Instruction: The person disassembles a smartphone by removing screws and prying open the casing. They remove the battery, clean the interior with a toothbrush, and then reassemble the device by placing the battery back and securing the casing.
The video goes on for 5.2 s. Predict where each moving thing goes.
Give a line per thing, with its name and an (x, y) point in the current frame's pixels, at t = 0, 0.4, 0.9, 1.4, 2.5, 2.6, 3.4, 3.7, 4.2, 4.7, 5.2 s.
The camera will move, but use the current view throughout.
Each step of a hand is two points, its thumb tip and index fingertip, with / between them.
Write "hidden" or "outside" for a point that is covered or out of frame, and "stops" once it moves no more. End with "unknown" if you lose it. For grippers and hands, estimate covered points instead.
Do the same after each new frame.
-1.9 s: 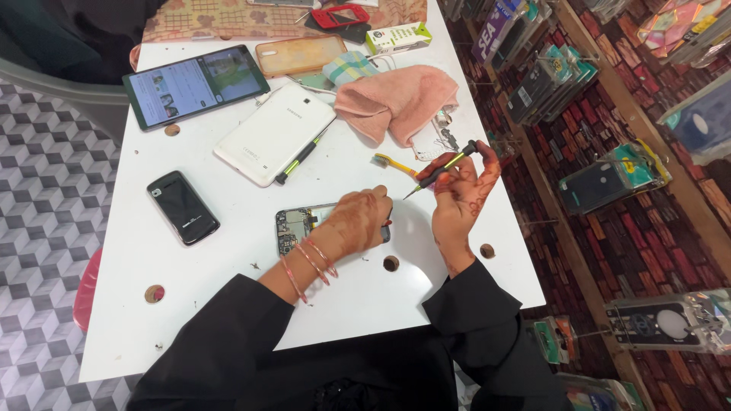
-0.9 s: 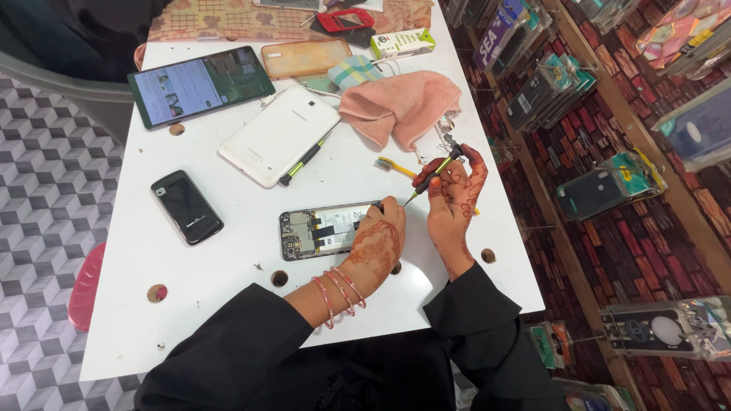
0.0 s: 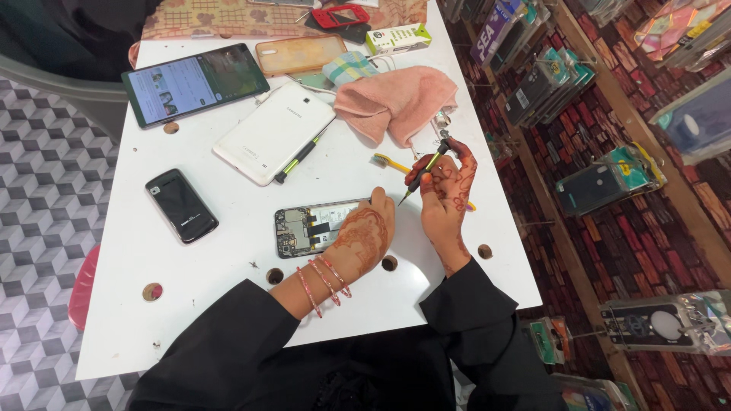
black and green precision screwdriver: (426, 169) (419, 171) (407, 174) (407, 173) (405, 176) (404, 176) (406, 174) (410, 171) (400, 188) (420, 175) (432, 184)
small black plastic speaker cover: (383, 219) (383, 219) (383, 219) (383, 219) (383, 219) (383, 219) (383, 219) (383, 219) (382, 220) (405, 203) (401, 197)
left hand: (370, 241)/(376, 212) (322, 170)/(314, 159) (312, 172)/(310, 161) (310, 178)/(309, 164) (381, 249)/(362, 197) (383, 250)/(362, 197) (384, 246)/(364, 202) (386, 248)/(363, 192) (384, 246)/(364, 192) (350, 234)/(344, 202) (318, 211)/(305, 192)
right hand: (423, 172)/(450, 141) (414, 172)/(438, 145) (408, 179)/(422, 150) (403, 177)/(421, 153) (394, 185)/(419, 153) (393, 185)/(418, 153) (391, 185)/(425, 150) (396, 179)/(434, 143) (384, 205)/(387, 184) (407, 177)/(416, 161) (439, 159)/(426, 169)

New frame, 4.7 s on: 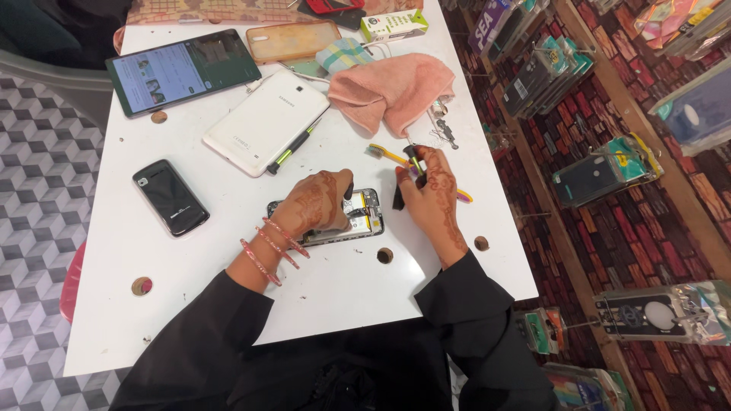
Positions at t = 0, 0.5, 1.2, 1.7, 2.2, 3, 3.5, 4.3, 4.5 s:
black and green precision screwdriver: (416, 167) (428, 176) (420, 186) (418, 188) (416, 189) (380, 189) (350, 224) stops
phone motherboard: (288, 222) (288, 222) (288, 222) (288, 222) (288, 222) (282, 232) (285, 235) (279, 236) (278, 236)
left hand: (345, 227)/(339, 194) (312, 204)/(299, 184) (276, 206)/(283, 187) (280, 234)/(275, 204) (272, 228)/(271, 199) (276, 239)/(273, 203) (284, 238)/(280, 213) (290, 255)/(280, 224) (291, 253)/(283, 218)
right hand: (402, 169)/(412, 153) (435, 150)/(421, 160) (426, 158)/(412, 179) (423, 158)/(411, 179) (420, 160)/(410, 177) (373, 196)/(378, 191) (349, 236)/(345, 221) (355, 232)/(347, 218) (354, 231)/(347, 217)

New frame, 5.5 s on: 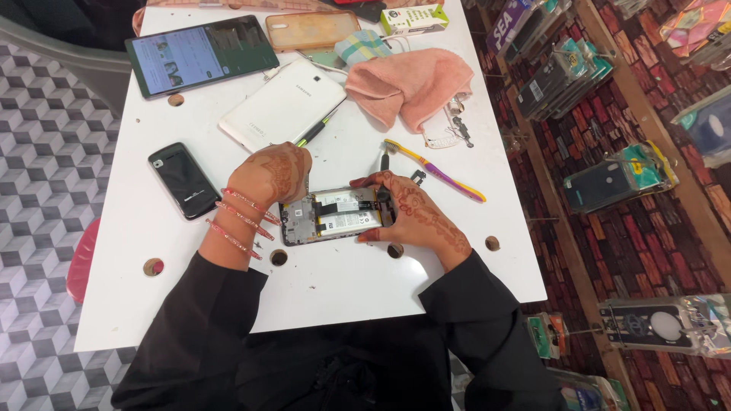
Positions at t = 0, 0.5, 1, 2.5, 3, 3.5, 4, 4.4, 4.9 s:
phone motherboard: (304, 183) (301, 164) (281, 167) (269, 177) (269, 182) (276, 192) (272, 198) (273, 204) (273, 205)
left hand: (285, 185)/(283, 183) (296, 170)/(287, 164) (261, 150)/(263, 147) (243, 167)/(246, 160) (247, 174)/(259, 158) (263, 182)/(284, 164) (277, 178)/(285, 161) (256, 192)/(278, 170) (262, 188)/(281, 176)
right hand: (361, 247)/(356, 187) (363, 241)/(365, 187) (363, 232)/(372, 186) (367, 222)/(373, 186) stops

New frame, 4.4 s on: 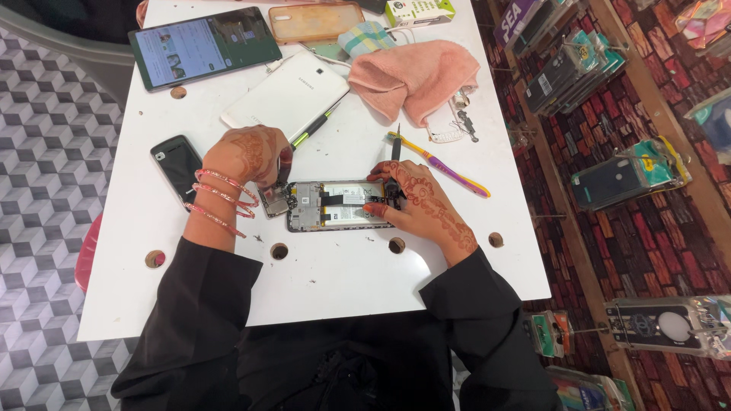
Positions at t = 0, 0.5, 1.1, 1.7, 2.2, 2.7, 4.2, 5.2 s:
black and green precision screwdriver: (395, 153) (394, 152) (385, 154) (304, 156) (305, 154) (308, 152) (318, 142) (331, 140)
phone motherboard: (275, 198) (276, 199) (273, 196) (271, 198) (283, 202) (284, 203) (291, 199) (251, 193)
left hand: (259, 185)/(281, 164) (265, 182)/(284, 170) (265, 179)/(282, 164) (257, 189)/(261, 165) (271, 204)/(264, 169) (272, 200)/(273, 165) (286, 189)/(289, 170) (256, 187)/(265, 165)
right hand: (369, 213)/(373, 182) (367, 212)/(373, 180) (359, 201)/(365, 182) (294, 197)/(291, 180) (298, 194)/(291, 177) (298, 196)/(296, 176) (307, 191)/(304, 169) (316, 177)/(318, 163)

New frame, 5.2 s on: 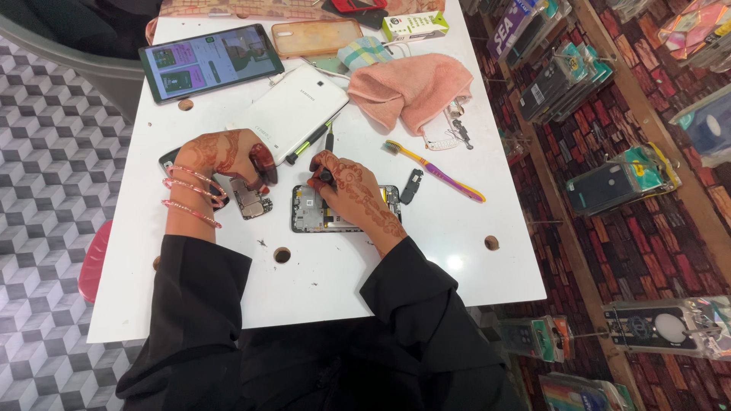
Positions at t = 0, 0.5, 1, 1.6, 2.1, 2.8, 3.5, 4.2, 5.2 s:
black and green precision screwdriver: (329, 147) (334, 145) (330, 158) (354, 157) (360, 155) (399, 131) (372, 143) (352, 164) (344, 155)
phone motherboard: (251, 198) (236, 190) stops
white phone battery with yellow edges: (348, 213) (348, 213) (348, 213) (348, 213) (348, 213) (348, 213) (348, 213) (338, 198) (338, 188)
left hand: (256, 193)/(266, 172) (318, 172)/(315, 155) (302, 185)/(316, 175) (312, 187)/(314, 179) (328, 200)/(312, 186) (324, 223)/(331, 189) (304, 193)/(316, 182) (309, 178)/(324, 167) (365, 224)/(370, 175)
right hand: (314, 183)/(317, 169) (330, 169)/(330, 156) (338, 166)/(339, 163) (372, 185)/(360, 175) (365, 197)/(359, 183) (407, 171)/(394, 147) (388, 182)/(371, 161) (389, 186)/(368, 166) (377, 173)/(372, 162)

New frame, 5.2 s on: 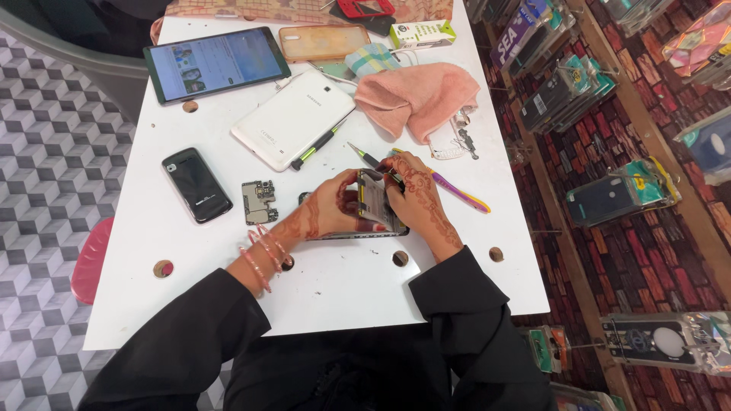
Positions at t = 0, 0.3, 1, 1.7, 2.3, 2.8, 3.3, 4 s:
white phone battery with yellow edges: (373, 198) (347, 183) (300, 160) (319, 184) (354, 160) (362, 152) (360, 160) (361, 176)
left hand: (377, 230)/(381, 181) (356, 188)/(365, 167) (283, 131)/(305, 158) (337, 185)/(340, 209) (294, 131)/(363, 156) (351, 168)/(354, 155) (358, 185)/(353, 156) (354, 170)/(348, 149)
right hand: (388, 179)/(383, 168) (386, 183)/(382, 171) (389, 182)/(381, 168) (380, 170)/(387, 151) (382, 167)/(388, 147) (394, 161)/(398, 139) (374, 172)/(402, 143) (384, 166)/(391, 159)

